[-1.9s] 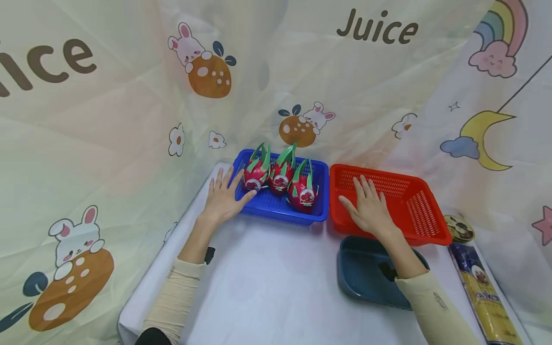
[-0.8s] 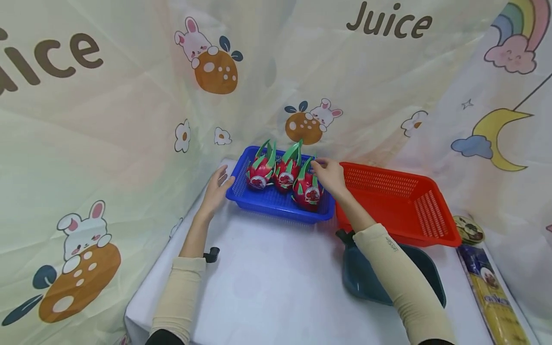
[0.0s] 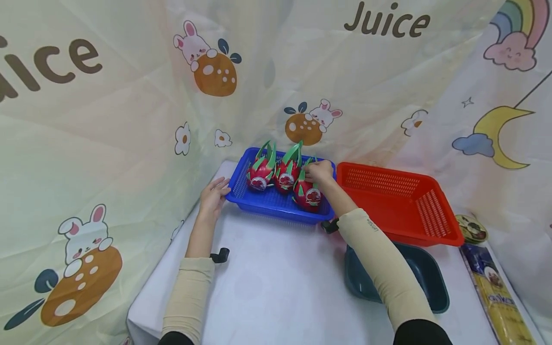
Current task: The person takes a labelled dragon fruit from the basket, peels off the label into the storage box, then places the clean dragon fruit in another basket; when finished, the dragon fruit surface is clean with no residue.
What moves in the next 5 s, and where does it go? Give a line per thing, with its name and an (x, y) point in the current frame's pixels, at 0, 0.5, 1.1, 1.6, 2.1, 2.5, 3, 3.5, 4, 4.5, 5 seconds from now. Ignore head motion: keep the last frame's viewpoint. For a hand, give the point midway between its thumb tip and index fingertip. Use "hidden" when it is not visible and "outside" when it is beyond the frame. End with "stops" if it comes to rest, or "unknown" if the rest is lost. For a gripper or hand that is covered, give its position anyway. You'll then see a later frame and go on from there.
red dragon fruit: (307, 193) (307, 193) (315, 189) (316, 194) (313, 219) (311, 239) (307, 254) (296, 247) (304, 243) (305, 246) (303, 255)
red and white sticker label: (312, 196) (312, 196) (312, 196) (312, 196) (312, 196) (312, 196) (312, 196) (312, 196) (312, 196) (312, 241) (310, 253)
left hand: (226, 182) (226, 183) (226, 181) (226, 181) (225, 180) (225, 180) (225, 181) (223, 184) (287, 217) (308, 225) (308, 231)
right hand: (308, 167) (316, 171) (328, 158) (335, 160) (331, 187) (326, 207) (318, 224) (309, 215) (315, 225) (325, 237) (320, 244)

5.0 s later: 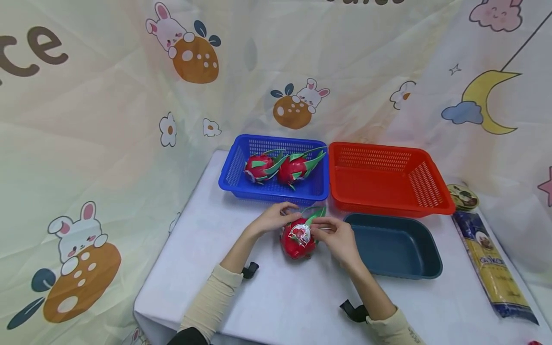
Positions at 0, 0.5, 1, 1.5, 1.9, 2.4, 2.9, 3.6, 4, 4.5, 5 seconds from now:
red dragon fruit: (298, 239) (297, 242) (292, 245) (288, 248) (287, 252) (289, 232) stops
red and white sticker label: (300, 235) (298, 242) (290, 248) (288, 251) (287, 260) (294, 245) (294, 234) (332, 215) (354, 221) (358, 236) (356, 237)
left hand: (302, 214) (299, 221) (297, 217) (290, 214) (287, 218) (286, 201) (282, 202) stops
right hand: (314, 226) (311, 234) (304, 241) (301, 244) (299, 248) (304, 236) (308, 228) (346, 204) (368, 209) (368, 225) (365, 230)

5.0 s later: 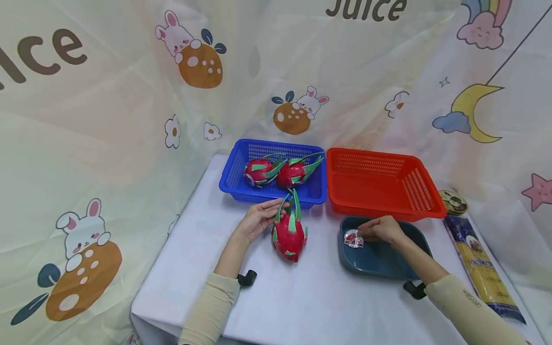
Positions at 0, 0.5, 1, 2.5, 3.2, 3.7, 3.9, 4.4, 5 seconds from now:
red dragon fruit: (289, 237) (289, 238) (288, 238) (319, 212) (353, 172) (348, 168) (349, 169) (347, 172) (343, 173)
left hand: (281, 205) (282, 205) (281, 206) (296, 202) (333, 206) (336, 202) (335, 203) (334, 204) (328, 208)
right hand: (362, 232) (351, 216) (310, 204) (332, 181) (370, 142) (362, 142) (359, 145) (350, 150) (343, 146)

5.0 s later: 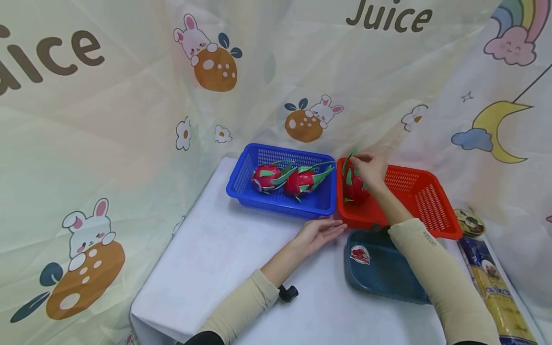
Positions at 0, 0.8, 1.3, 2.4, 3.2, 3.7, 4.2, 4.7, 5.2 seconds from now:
red dragon fruit: (300, 182) (300, 182) (298, 181) (313, 182) (304, 238) (300, 246) (301, 246) (296, 246) (296, 246)
left hand: (337, 219) (286, 210) (278, 207) (279, 207) (283, 207) (288, 212) (294, 223) (290, 221) (290, 218)
right hand: (356, 156) (323, 176) (325, 169) (335, 153) (314, 211) (310, 219) (315, 225) (314, 245) (313, 247)

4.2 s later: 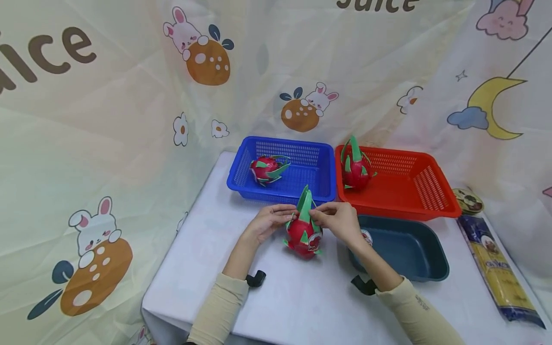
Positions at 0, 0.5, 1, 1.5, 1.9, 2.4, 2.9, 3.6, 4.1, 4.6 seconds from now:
red dragon fruit: (303, 235) (299, 235) (298, 235) (298, 236) (298, 235) (295, 238) stops
red and white sticker label: (315, 241) (308, 242) (307, 243) (309, 243) (308, 243) (305, 245) (306, 246) (337, 227) (365, 230) (381, 232)
right hand: (315, 213) (316, 233) (315, 235) (316, 234) (315, 234) (313, 238) (314, 238) (346, 216) (371, 218) (388, 220)

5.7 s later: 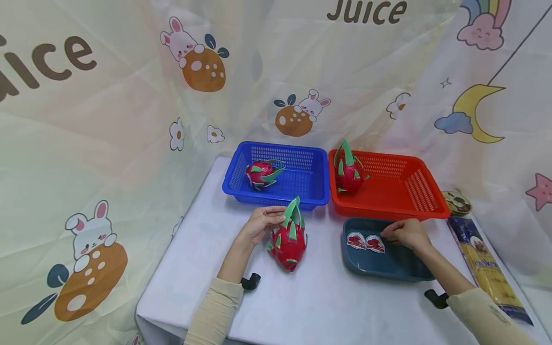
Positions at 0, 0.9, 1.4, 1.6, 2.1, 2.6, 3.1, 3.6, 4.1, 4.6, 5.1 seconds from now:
red dragon fruit: (288, 244) (289, 245) (289, 245) (295, 245) (324, 224) (358, 193) (378, 176) (389, 173) (384, 177) (380, 179) (379, 179)
left hand: (287, 214) (287, 214) (288, 215) (290, 216) (299, 205) (320, 212) (335, 207) (337, 203) (337, 204) (336, 206) (323, 211)
right hand: (388, 233) (315, 211) (304, 219) (306, 219) (338, 196) (377, 163) (396, 149) (403, 149) (393, 155) (390, 156) (374, 147)

